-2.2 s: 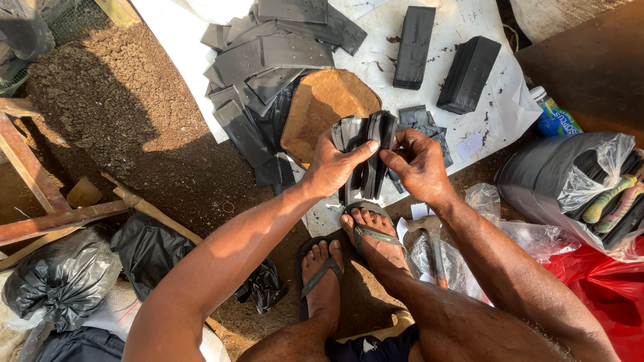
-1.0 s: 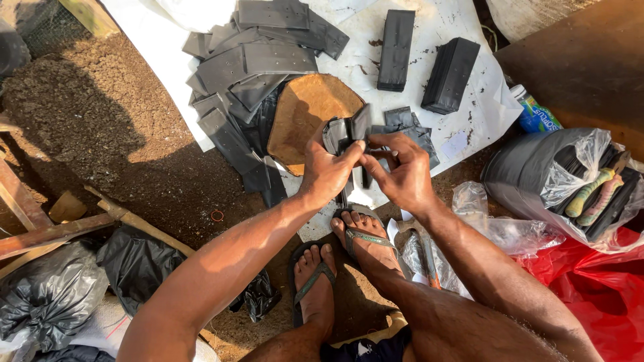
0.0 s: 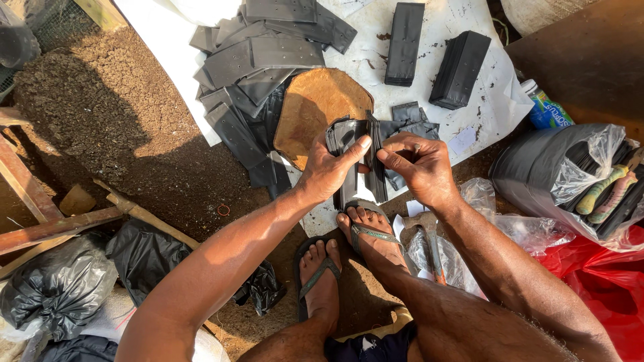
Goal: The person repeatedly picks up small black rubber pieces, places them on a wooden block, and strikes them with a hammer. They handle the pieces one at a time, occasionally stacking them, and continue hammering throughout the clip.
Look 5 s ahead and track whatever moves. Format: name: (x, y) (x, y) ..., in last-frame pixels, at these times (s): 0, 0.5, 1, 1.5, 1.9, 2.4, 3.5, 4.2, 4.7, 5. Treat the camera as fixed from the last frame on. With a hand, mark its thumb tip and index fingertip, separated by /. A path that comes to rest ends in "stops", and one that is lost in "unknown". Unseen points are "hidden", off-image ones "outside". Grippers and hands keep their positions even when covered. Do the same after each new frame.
stack of black perforated pieces: (348, 151) (347, 149) (348, 148) (351, 148) (345, 145) (358, 147) (351, 160) (335, 136) (326, 121) (328, 139)
thin stack of black perforated pieces: (376, 159) (376, 155) (375, 154) (376, 155) (408, 143) (428, 159) (409, 153) stops
left hand: (364, 142)/(366, 136) (377, 157)/(370, 143) (373, 154)/(368, 139) (370, 151)/(364, 138) (351, 136)/(347, 124) (359, 139)/(356, 129) (332, 119)/(358, 123) (361, 139)/(331, 111) (344, 130)/(320, 104) (304, 115)/(340, 121)
right hand: (381, 155)/(381, 155) (381, 158)/(381, 155) (379, 156)/(378, 154) (374, 159)/(384, 153) (416, 138)/(415, 128) (443, 160)/(443, 158) (382, 171)/(384, 163) (337, 161)/(338, 143) (336, 158)/(341, 148) (329, 168)/(336, 166)

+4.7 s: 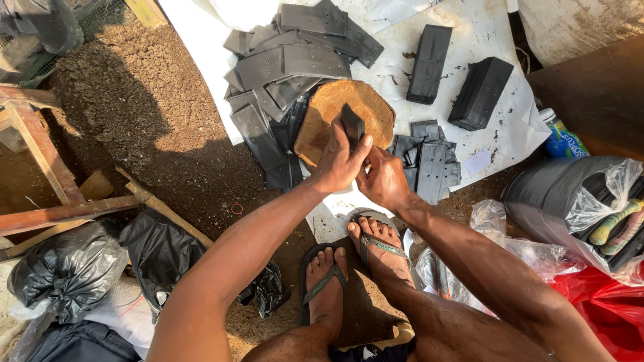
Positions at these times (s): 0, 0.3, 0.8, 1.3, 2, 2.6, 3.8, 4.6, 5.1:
stack of black perforated pieces: (352, 129) (352, 147) (357, 155) (356, 155) (356, 155) (355, 155) (357, 149) (357, 147) (356, 152)
left hand: (369, 139)/(348, 112) (331, 121)/(365, 130) (344, 128)/(368, 146) (346, 129)/(367, 143) (345, 128)/(369, 146) (354, 132)/(367, 142) (349, 132)/(368, 135) (357, 143)/(368, 137) (353, 155)/(360, 160)
right hand: (358, 166)/(363, 156) (351, 174)/(358, 173) (364, 145)/(362, 145) (363, 144)/(361, 146) (365, 143)/(362, 146) (365, 143)/(363, 147) (355, 153)/(365, 143) (360, 152)/(366, 142) (353, 168)/(364, 166)

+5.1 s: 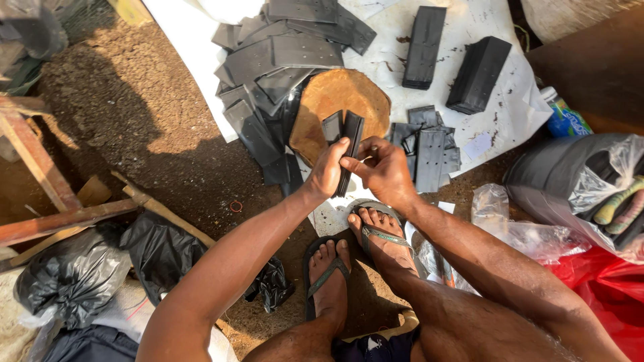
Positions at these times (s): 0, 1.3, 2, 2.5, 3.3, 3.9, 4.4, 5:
stack of black perforated pieces: (347, 146) (352, 156) (338, 124) (338, 122) (333, 124) (329, 113) (331, 129) (343, 123)
left hand: (345, 148)/(353, 153) (346, 173)/(339, 160) (308, 136)/(315, 122) (308, 137)/(317, 122) (312, 129)/(313, 118) (310, 122)/(307, 111) (310, 137)/(302, 127) (341, 123)/(345, 115)
right hand: (345, 162)/(355, 159) (364, 156)/(361, 149) (365, 123)/(368, 108) (363, 122)/(363, 111) (361, 119)/(366, 114) (360, 106)/(365, 110) (354, 123)/(367, 125) (355, 122)/(375, 112)

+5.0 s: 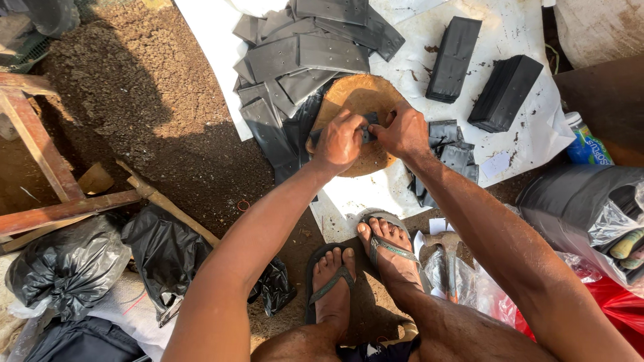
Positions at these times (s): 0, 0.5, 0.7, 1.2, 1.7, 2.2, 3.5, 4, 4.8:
claw hammer with orange handle: (452, 274) (452, 274) (452, 274) (452, 274) (452, 274) (451, 274) (449, 232) (420, 149) (404, 153)
thin metal nail punch: hidden (385, 114) (381, 115) (380, 117) (367, 122) (365, 120) (362, 121) (359, 123) (355, 124)
right hand: (372, 130)/(392, 123) (381, 119)/(380, 117) (376, 121)/(375, 116) (376, 123)/(374, 119) (374, 132)/(370, 113) (436, 274)/(456, 272) (437, 221)/(438, 225) (409, 152)/(411, 135) (400, 155)/(405, 153)

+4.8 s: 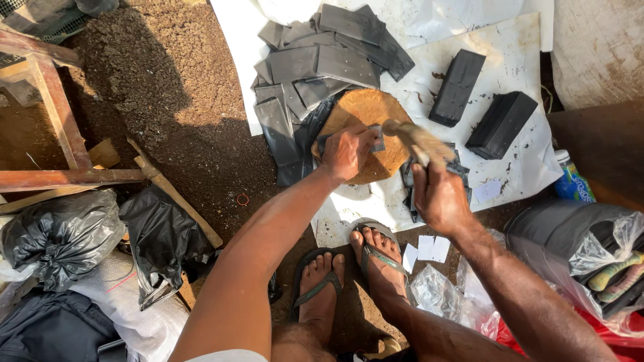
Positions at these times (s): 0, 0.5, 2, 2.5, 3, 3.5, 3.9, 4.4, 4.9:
stack of black perforated pieces: (366, 140) (338, 148) (316, 67) stops
thin stack of black perforated pieces: (461, 191) (461, 191) (461, 191) (462, 197) (461, 204) (441, 181) (377, 143) (368, 141) (364, 146)
claw hammer with orange handle: (427, 163) (401, 183) stops
thin metal nail punch: (374, 132) hidden (223, 61) (295, 111) (357, 154) hidden hidden hidden hidden
left hand: (369, 142)/(374, 137) (336, 110)/(345, 122) (241, 75)/(256, 80) (367, 158)/(362, 152) (394, 173)/(384, 163) (403, 194)/(390, 168) (344, 153)/(339, 140) (337, 151)/(337, 139) (344, 157)/(340, 137)
right hand: (418, 166)/(422, 165) (389, 164)/(396, 177) (418, 68)/(421, 68) (451, 203)/(468, 167) (459, 200)/(471, 184) (442, 186)/(441, 176) (394, 149)/(401, 131) (396, 161)/(410, 134) (385, 153)/(383, 142)

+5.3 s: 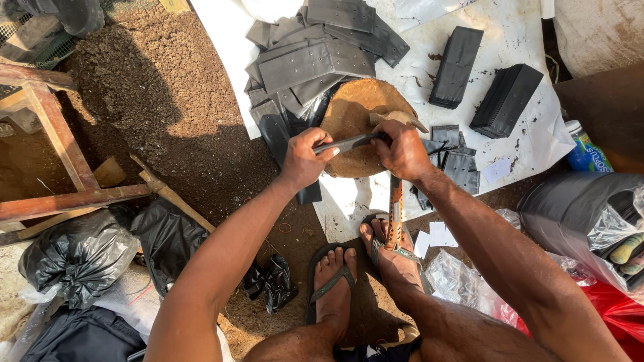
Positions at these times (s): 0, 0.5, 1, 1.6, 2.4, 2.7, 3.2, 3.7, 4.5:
thin stack of black perforated pieces: (348, 143) (339, 139) (360, 134) (359, 134) (367, 131) stops
claw hammer with orange handle: (396, 174) (397, 171) (432, 159) (403, 145) (406, 142) (405, 141) (408, 145) stops
left hand: (336, 150)/(327, 145) (327, 147)/(321, 138) (349, 137)/(340, 133) (347, 136)/(334, 128) (361, 113)/(362, 106) (365, 118)/(366, 110) (369, 118)/(370, 112) (373, 120)/(373, 113) (375, 122)/(376, 116)
right hand: (374, 142)/(375, 137) (388, 167)/(406, 172) (414, 152)/(420, 157) (386, 143)/(387, 134) (390, 139)/(394, 139) (389, 140)/(391, 137) (392, 147)/(391, 138) stops

